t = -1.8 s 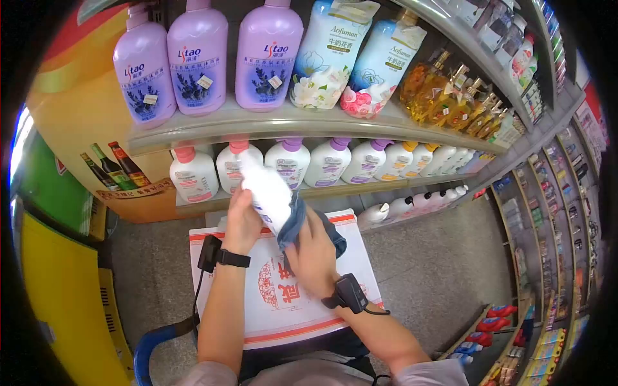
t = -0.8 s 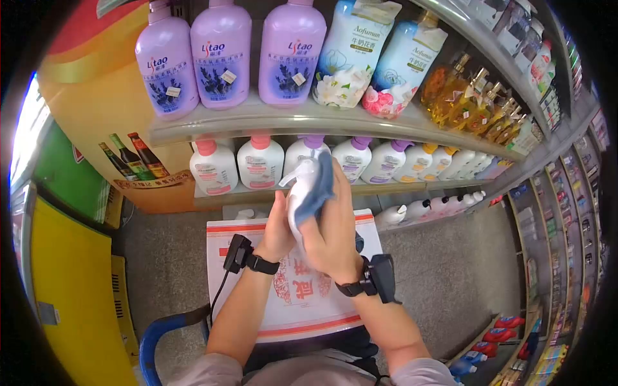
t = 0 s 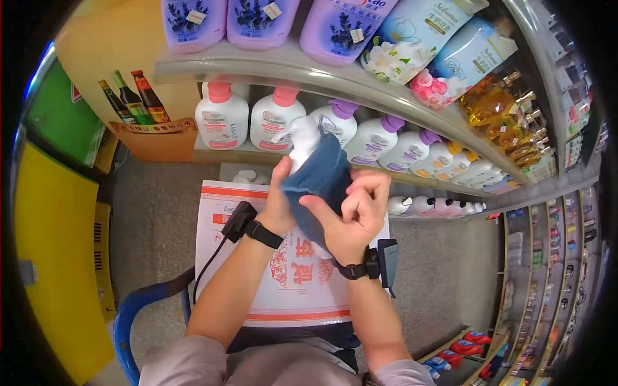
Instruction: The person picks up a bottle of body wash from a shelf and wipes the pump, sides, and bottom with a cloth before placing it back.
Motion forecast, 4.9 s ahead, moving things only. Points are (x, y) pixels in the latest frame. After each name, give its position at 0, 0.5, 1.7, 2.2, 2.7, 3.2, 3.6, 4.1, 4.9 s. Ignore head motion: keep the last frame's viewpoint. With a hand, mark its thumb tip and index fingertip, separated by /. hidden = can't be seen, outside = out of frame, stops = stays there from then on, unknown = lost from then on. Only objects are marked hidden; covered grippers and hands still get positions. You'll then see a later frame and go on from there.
white pump bottle of milk body wash: (304, 150) (302, 149) (342, 186) (360, 211) (377, 206) (376, 210) (377, 208) (366, 196) (323, 180)
dark blue cloth: (321, 183) (316, 185) (357, 206) (380, 230) (401, 214) (404, 219) (402, 218) (386, 200) (348, 226)
left hand: (277, 151)/(332, 155) (276, 150)/(329, 153) (315, 175)/(347, 160) (337, 179)/(360, 173) (370, 242)/(369, 197) (357, 246)/(365, 198) (361, 245)/(367, 197) (374, 230)/(357, 172) (287, 153)/(332, 155)
right hand: (303, 202)/(348, 217) (308, 203)/(354, 225) (338, 200)/(372, 152) (362, 220)/(370, 189) (409, 174)/(409, 167) (403, 197)/(397, 170) (408, 193)/(394, 168) (388, 182)/(385, 167) (304, 249)/(325, 212)

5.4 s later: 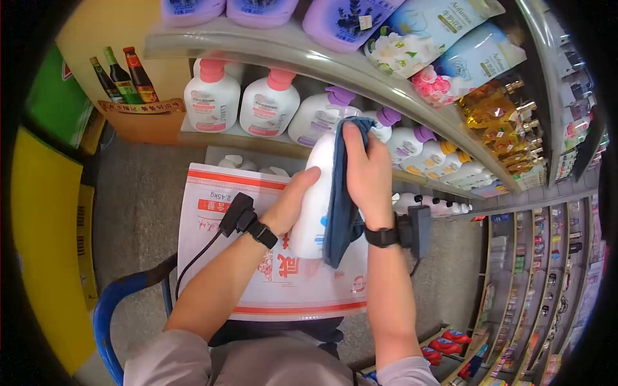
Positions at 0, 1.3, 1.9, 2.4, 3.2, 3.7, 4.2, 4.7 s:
white pump bottle of milk body wash: (317, 196) (320, 194) (313, 207) (325, 177) (304, 239) (320, 180) (316, 158) (330, 183)
dark blue cloth: (342, 193) (346, 198) (327, 162) (323, 228) (310, 165) (321, 218) (315, 198) (314, 236)
left hand: (316, 167)/(337, 178) (323, 168)/(337, 181) (296, 149)/(331, 161) (298, 146)/(336, 156) (298, 160)/(327, 157) (301, 149)/(332, 160) (302, 164)/(325, 160) (322, 173)/(332, 173)
right hand: (349, 122)/(347, 142) (352, 133)/(337, 139) (312, 166)/(349, 132) (354, 230)/(363, 207) (317, 148)/(360, 119) (290, 250)/(316, 217) (335, 167)/(361, 143) (319, 235)/(355, 207)

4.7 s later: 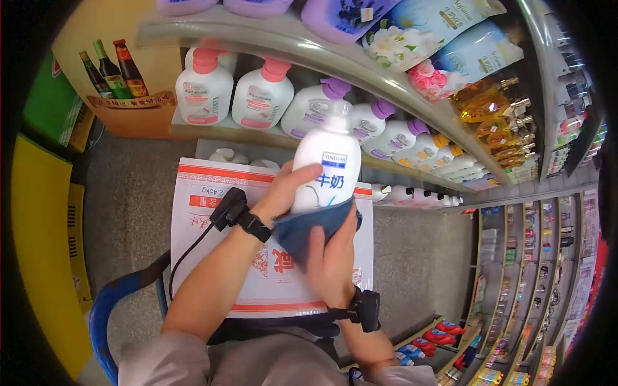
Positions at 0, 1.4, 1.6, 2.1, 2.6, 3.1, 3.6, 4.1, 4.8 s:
white pump bottle of milk body wash: (326, 176) (375, 242) (366, 248) (367, 233) (358, 227) (363, 220) (348, 207) (284, 201) (278, 210)
dark blue cloth: (311, 230) (388, 219) (389, 226) (387, 216) (394, 249) (383, 235) (383, 225) (352, 213) (336, 206)
left hand: (319, 165)/(328, 165) (365, 265)/(366, 217) (357, 275)/(353, 233) (354, 265)/(351, 224) (352, 258)/(350, 226) (345, 285)/(345, 165) (367, 221)/(357, 194) (254, 140)/(263, 142) (245, 144)/(246, 146)
right hand: (316, 228)/(352, 200) (382, 261)/(399, 217) (384, 280)/(384, 229) (366, 253)/(393, 220) (363, 245)/(400, 198) (350, 245)/(388, 204) (317, 240)/(374, 187) (300, 255)/(337, 197) (333, 229)/(332, 206)

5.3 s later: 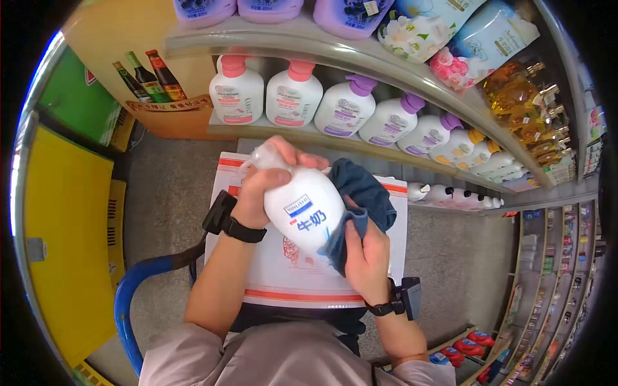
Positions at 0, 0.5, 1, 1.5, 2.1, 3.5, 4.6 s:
white pump bottle of milk body wash: (304, 209) (277, 178) (295, 162) (284, 162) (293, 190) (311, 203) (316, 197)
dark blue cloth: (359, 201) (350, 197) (317, 189) (306, 190) (327, 201) (364, 232) (396, 230)
left hand: (283, 179)/(288, 161) (274, 146)/(292, 149) (267, 133)/(312, 129) (274, 166)/(315, 151) (298, 149)/(306, 153) (271, 157)/(268, 152) (254, 148)/(266, 145)
right hand: (349, 225)/(348, 203) (279, 212)/(297, 163) (293, 201)/(332, 153) (286, 208)/(314, 152) (309, 236)/(340, 178) (365, 269)/(356, 257) (363, 256)/(358, 237)

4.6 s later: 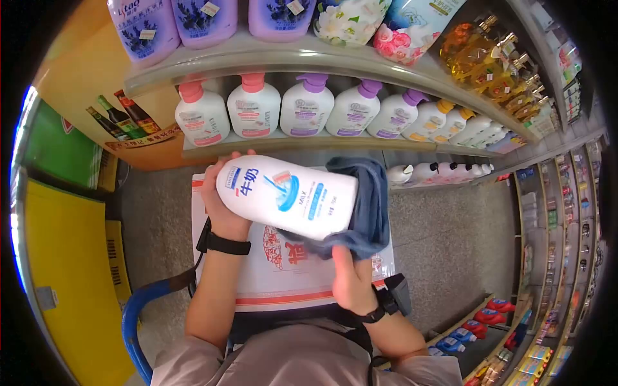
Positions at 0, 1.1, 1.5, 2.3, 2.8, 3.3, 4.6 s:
white pump bottle of milk body wash: (285, 197) (273, 218) (304, 221) (292, 237) (299, 232) (299, 218) (246, 209)
dark blue cloth: (363, 212) (370, 219) (339, 200) (346, 210) (380, 223) (353, 207) (293, 252)
left hand: (219, 163)/(229, 158) (265, 230)/(249, 210) (318, 250)/(307, 181) (279, 279)/(289, 204) (302, 266)/(274, 211) (327, 249)/(277, 200) (240, 242)/(193, 195)
right hand: (335, 244)/(327, 227) (361, 268)/(357, 217) (343, 217)/(319, 176) (345, 258)/(327, 202) (361, 306)/(348, 238) (318, 264)/(335, 213) (308, 221)/(277, 227)

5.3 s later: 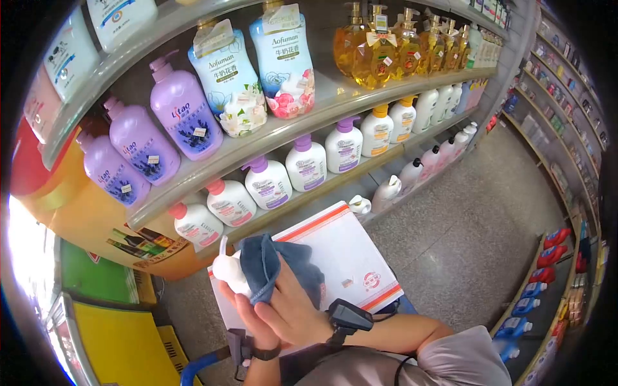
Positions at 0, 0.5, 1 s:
white pump bottle of milk body wash: (235, 273) (239, 274) (257, 282)
dark blue cloth: (272, 263) (292, 264) (300, 258)
left hand: (230, 295)/(225, 268) (206, 292)/(213, 263) (254, 299)/(230, 254)
right hand: (255, 308)/(250, 269) (287, 304)/(290, 278) (316, 272)/(320, 259)

